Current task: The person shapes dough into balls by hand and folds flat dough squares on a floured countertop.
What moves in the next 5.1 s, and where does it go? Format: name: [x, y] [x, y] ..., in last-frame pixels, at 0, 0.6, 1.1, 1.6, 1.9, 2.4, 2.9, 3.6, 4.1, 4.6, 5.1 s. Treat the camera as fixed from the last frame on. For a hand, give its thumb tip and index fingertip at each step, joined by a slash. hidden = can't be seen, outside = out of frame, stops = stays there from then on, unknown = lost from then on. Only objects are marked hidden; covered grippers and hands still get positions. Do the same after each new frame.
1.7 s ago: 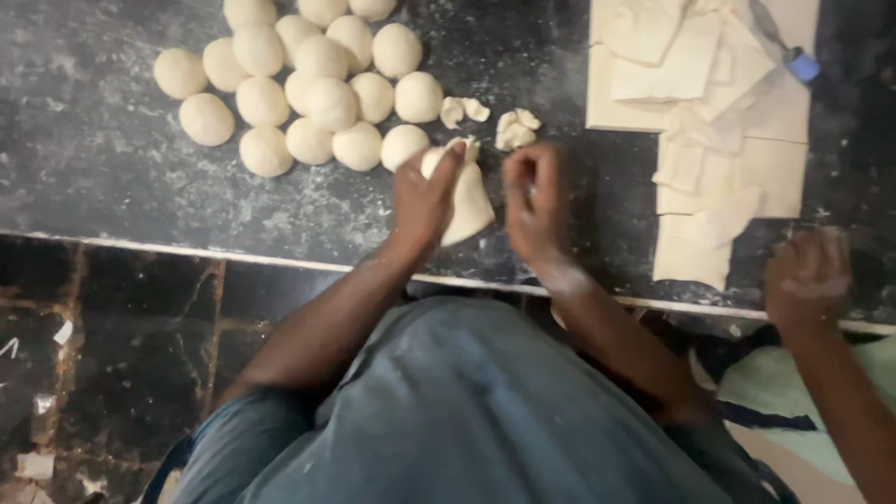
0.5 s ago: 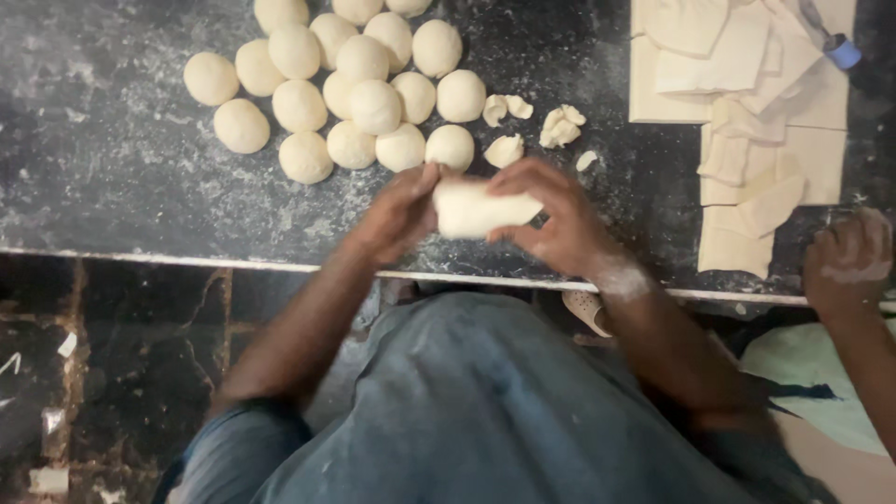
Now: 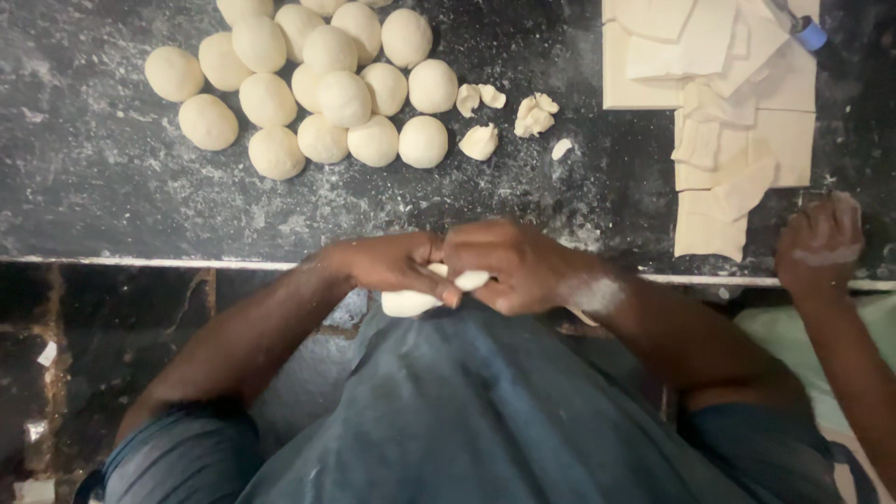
dough piece shaped into a ball: [427, 291] [421, 167] [485, 200] [474, 226] [464, 222] [489, 189] [427, 289] [418, 185] [478, 261] [517, 175] [466, 223]
left hand: [456, 301]/[468, 293] [388, 123]/[408, 113] [449, 131]/[458, 77] [372, 110]/[495, 34] [389, 110]/[492, 42] [466, 166]/[493, 145] [460, 301]/[458, 296] [395, 137]/[412, 129] [404, 169]/[501, 120] [392, 112]/[521, 49] [347, 106]/[476, 16]
right hand: [469, 284]/[464, 276] [500, 159]/[505, 146] [494, 148]/[483, 166] [434, 245]/[469, 189] [414, 235]/[445, 171] [477, 207]/[494, 171] [481, 277]/[464, 272] [541, 148]/[551, 141] [452, 277]/[468, 223] [453, 194]/[510, 142] [427, 262]/[459, 208]

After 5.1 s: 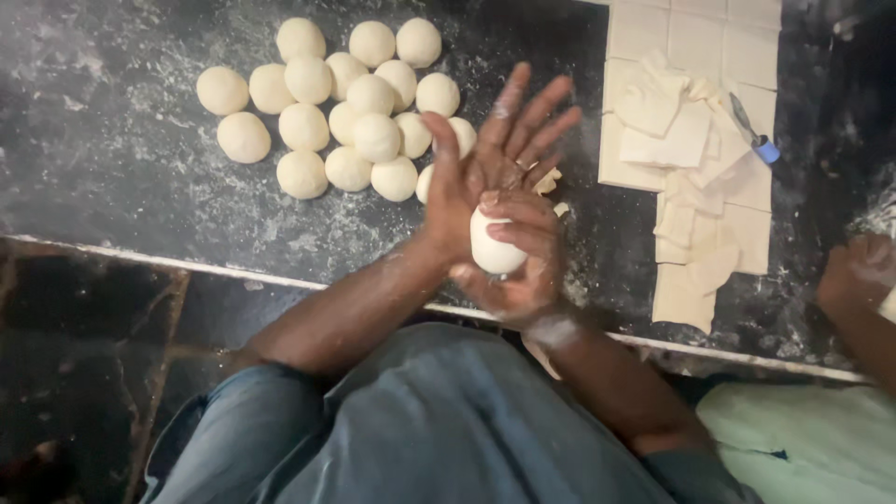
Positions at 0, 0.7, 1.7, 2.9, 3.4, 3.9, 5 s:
dough piece shaped into a ball: [497, 239] [657, 149] hidden hidden hidden hidden hidden
left hand: [413, 119]/[533, 68] [396, 151]/[437, 164] [441, 219]/[439, 230] [260, 260]/[270, 274] [190, 312]/[199, 315] [153, 410]/[173, 419] outside
right hand: [454, 271]/[496, 224] [591, 179]/[690, 118] [614, 299]/[619, 305] [425, 264]/[417, 256] [290, 271]/[284, 265] [172, 246]/[169, 243] unknown

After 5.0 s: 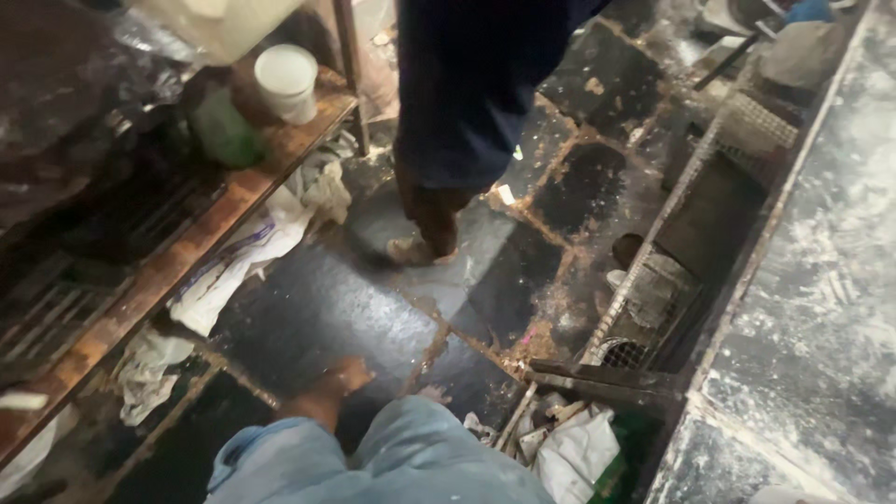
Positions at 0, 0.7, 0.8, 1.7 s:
left hand: [395, 369]/[378, 367] [465, 316]/[467, 314] [453, 293]/[451, 296] outside

